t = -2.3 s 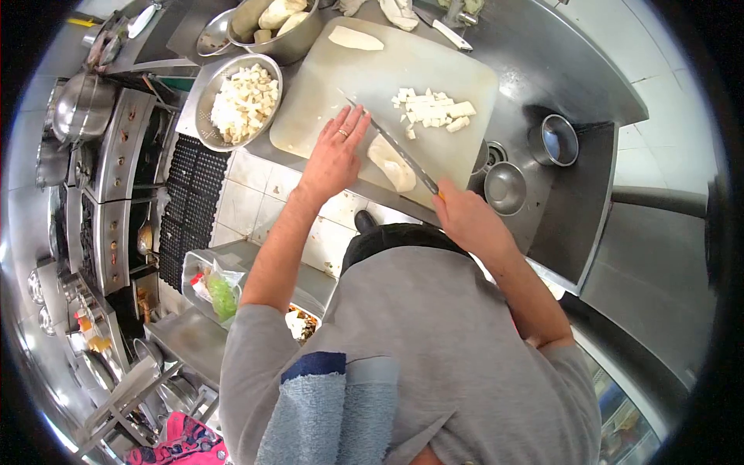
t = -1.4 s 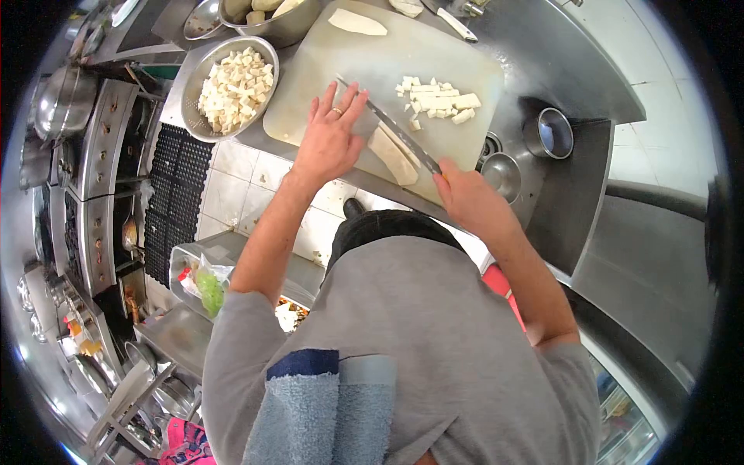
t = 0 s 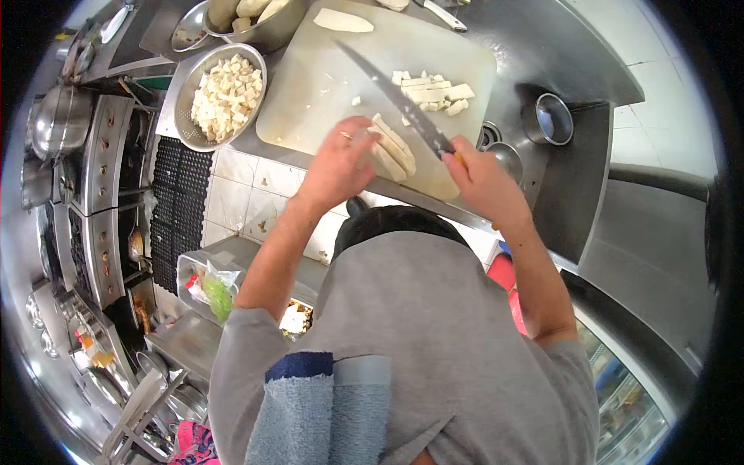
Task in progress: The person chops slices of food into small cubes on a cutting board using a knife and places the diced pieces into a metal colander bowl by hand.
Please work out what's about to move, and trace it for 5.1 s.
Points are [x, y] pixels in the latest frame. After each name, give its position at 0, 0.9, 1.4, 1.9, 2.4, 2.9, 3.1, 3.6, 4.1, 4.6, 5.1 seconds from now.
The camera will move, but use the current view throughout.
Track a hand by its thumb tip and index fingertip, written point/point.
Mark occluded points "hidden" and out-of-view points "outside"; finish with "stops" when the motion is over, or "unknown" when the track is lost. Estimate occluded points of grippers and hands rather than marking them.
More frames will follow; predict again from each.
long knife with orange handle: [416, 119] [413, 132] [433, 121] [416, 117] [394, 106] [381, 103] [379, 103] [368, 115] [388, 89] [382, 115] [357, 118]
pale vegetable slice: [392, 149] [388, 159] [392, 146] [390, 123] [385, 125] [384, 128] [381, 129] [376, 132] [373, 129] [370, 135] [366, 138]
left hand: [367, 167]/[378, 138] [386, 179]/[399, 158] [392, 157]/[395, 140] [379, 143]/[375, 124] [376, 138]/[376, 120] [372, 143]/[371, 127] [365, 145]/[365, 129] [363, 151]/[361, 135] [362, 148]/[358, 125] [354, 147]/[350, 134] [355, 152]/[352, 137]
right hand: [446, 158]/[454, 157] [450, 165]/[458, 159] [459, 159]/[466, 158] [437, 153]/[444, 149] [413, 134]/[421, 131] [407, 133]/[414, 129] [402, 133]/[410, 129] [391, 141]/[400, 137] [405, 120]/[416, 116] [403, 145]/[413, 141] [383, 146]/[393, 142]

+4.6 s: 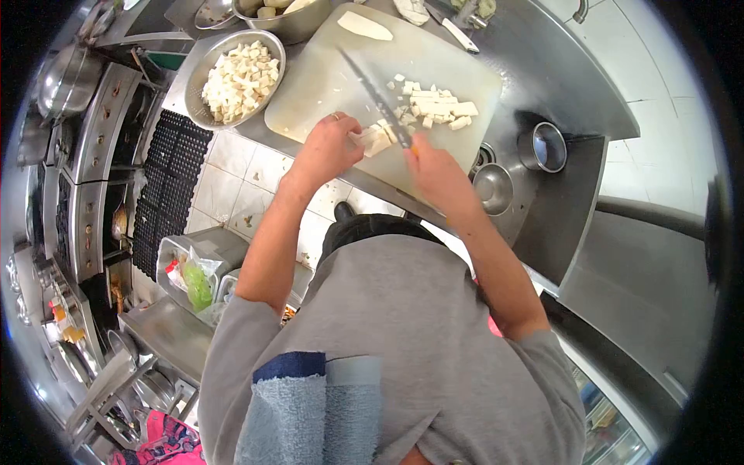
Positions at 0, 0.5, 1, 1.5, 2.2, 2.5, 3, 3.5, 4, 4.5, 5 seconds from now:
long knife with orange handle: [391, 120] [366, 119] [366, 122] [428, 110] [435, 159] [439, 143] [437, 140] [389, 126] [385, 125] [381, 119] [376, 123]
pale vegetable slice: [374, 138] [368, 141] [367, 142] [389, 130] hidden hidden hidden hidden hidden hidden hidden
tapered pale vegetable slice: [364, 26] [364, 26] [364, 26] [364, 26] [373, 30] [368, 31] [380, 128] [374, 134] stops
left hand: [359, 147]/[357, 133] [359, 152]/[359, 137] [354, 154]/[353, 142] [368, 143]/[364, 135] [355, 32]/[370, 21] [354, 34]/[363, 22] [365, 129]/[385, 115] [346, 127]/[363, 96] [340, 120]/[358, 86] [331, 119]/[353, 84] [333, 119]/[353, 88]
right hand: [407, 150]/[417, 148] [388, 149]/[398, 147] [384, 155]/[394, 150] [441, 148]/[447, 155] [456, 189]/[461, 186] [458, 174]/[461, 174] [456, 174]/[462, 173] [410, 164]/[420, 160] [410, 164]/[419, 156] [406, 157]/[418, 152] [400, 160]/[409, 157]

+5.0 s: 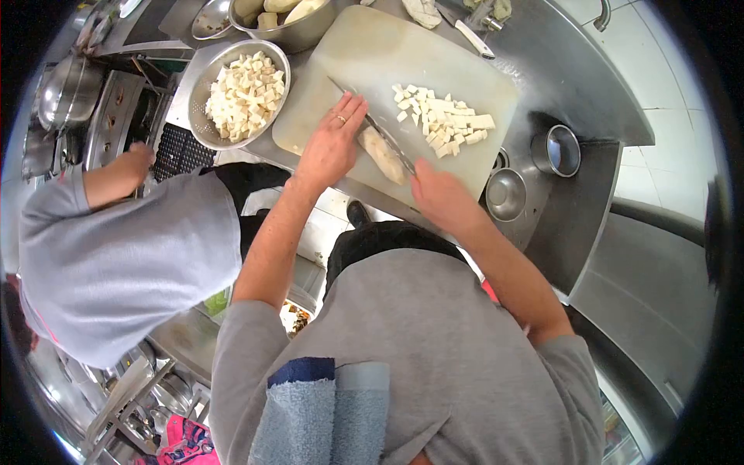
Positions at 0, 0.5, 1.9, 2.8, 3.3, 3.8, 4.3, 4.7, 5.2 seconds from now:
long knife with orange handle: [388, 141] [388, 142] [384, 146] [384, 156] [437, 140] [464, 155] [467, 158] stops
tapered pale vegetable slice: [382, 155] [382, 155] [382, 155] [382, 155] [392, 145] [401, 160] stops
left hand: [344, 137]/[364, 103] [332, 136]/[360, 98] [342, 142]/[356, 105] [343, 146]/[352, 107] [408, 152]/[376, 135] [407, 127]/[394, 108] [406, 123]/[398, 102] [403, 129]/[406, 124] [398, 134]/[401, 126]
right hand: [413, 180]/[423, 175] [413, 180]/[425, 173] [412, 186]/[420, 181] [407, 190]/[417, 186] [449, 175]/[457, 175] [477, 195]/[484, 199] [478, 199]/[485, 202] stops

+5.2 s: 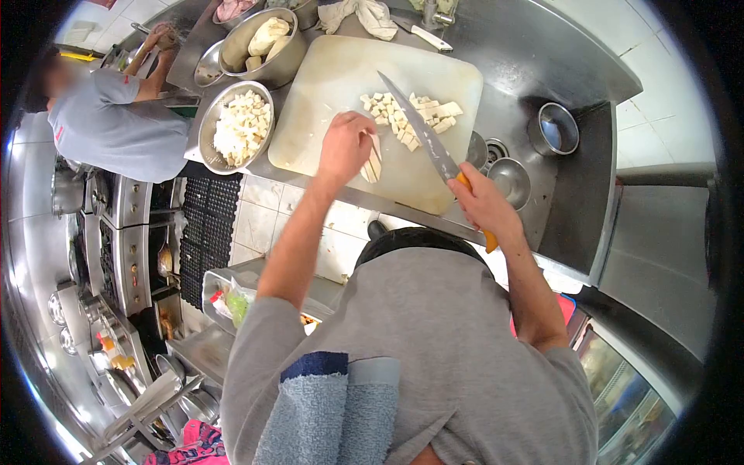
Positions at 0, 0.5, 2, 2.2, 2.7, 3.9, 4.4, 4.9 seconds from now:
long knife with orange handle: [432, 144] [421, 153] [405, 157] [401, 157] [394, 161] [391, 166] [386, 161] [390, 176]
tapered pale vegetable slice: [370, 159] [373, 139] [360, 147] stops
left hand: [367, 136]/[368, 129] [370, 154]/[370, 128] [365, 164]/[357, 153] [364, 164]/[357, 152] [365, 161]/[361, 144] [358, 163]/[352, 150] [355, 166]/[350, 153] [355, 168]/[349, 156]
right hand: [450, 183]/[458, 186] [441, 185]/[451, 180] [437, 194]/[445, 186] [433, 194]/[441, 186] [428, 198]/[434, 186] [427, 198]/[436, 190] [421, 197]/[428, 188] [426, 213]/[433, 205]

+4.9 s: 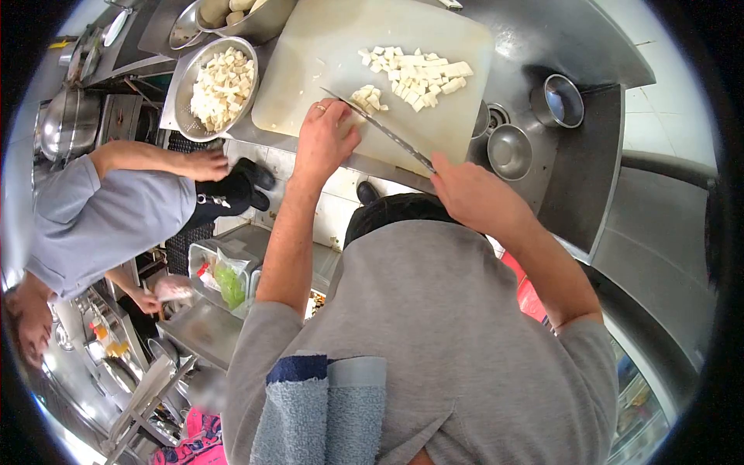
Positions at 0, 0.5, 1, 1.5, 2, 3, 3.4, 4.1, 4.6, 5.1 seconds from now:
long knife with orange handle: [395, 138] [396, 133] [386, 130] [381, 133] [376, 141] [485, 95] [430, 90] [457, 144] [429, 150] [423, 128]
heap of diced white vegetable: [418, 76] [418, 76] [418, 76] [418, 76] [418, 76] [418, 76] [389, 78] [396, 64] [387, 53] [391, 51]
left hand: [352, 129]/[346, 115] [350, 132]/[342, 118] [348, 132]/[340, 120] [343, 134]/[335, 124] [335, 139]/[330, 130] [369, 102]/[364, 87] [395, 125]/[355, 62] [424, 93]/[387, 54] [402, 67]/[394, 55] [393, 34]/[384, 26]
right hand: [436, 182]/[443, 173] [435, 167]/[442, 160] [425, 163]/[428, 154] [428, 166]/[431, 161] [421, 171]/[425, 163] [498, 147]/[507, 142] [441, 137]/[449, 133] [471, 174]/[470, 182] [432, 176]/[435, 184] [436, 160]/[437, 167]

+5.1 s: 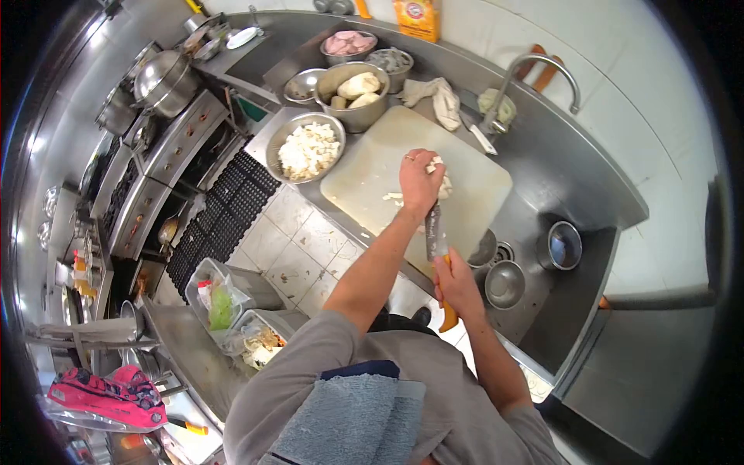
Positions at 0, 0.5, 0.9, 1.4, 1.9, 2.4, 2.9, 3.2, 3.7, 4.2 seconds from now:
long knife with orange handle: [436, 235] [340, 178] [470, 195] [460, 225] [455, 239] [433, 251] [380, 200] [343, 183] [456, 220] [450, 228]
heap of diced white vegetable: [434, 177] [418, 182] [418, 182] [418, 182] [425, 207] [428, 187] [414, 189] [414, 189] [412, 198] [408, 200]
left hand: [439, 165]/[435, 157] [309, 127]/[306, 119] [302, 121]/[298, 124] [364, 134]/[363, 131] [426, 231]/[420, 190] [434, 192]/[429, 185] [370, 136]/[366, 131] [315, 132]/[312, 128] [309, 110]/[308, 114] [319, 116]/[315, 128]
right hand: [438, 259]/[437, 265] [347, 199]/[354, 203] [474, 229]/[479, 219] [471, 258]/[475, 245] [466, 271]/[473, 267] [432, 270]/[431, 274] [385, 222]/[391, 221] [352, 203]/[359, 204] [468, 256]/[470, 239] [468, 260]/[467, 241]

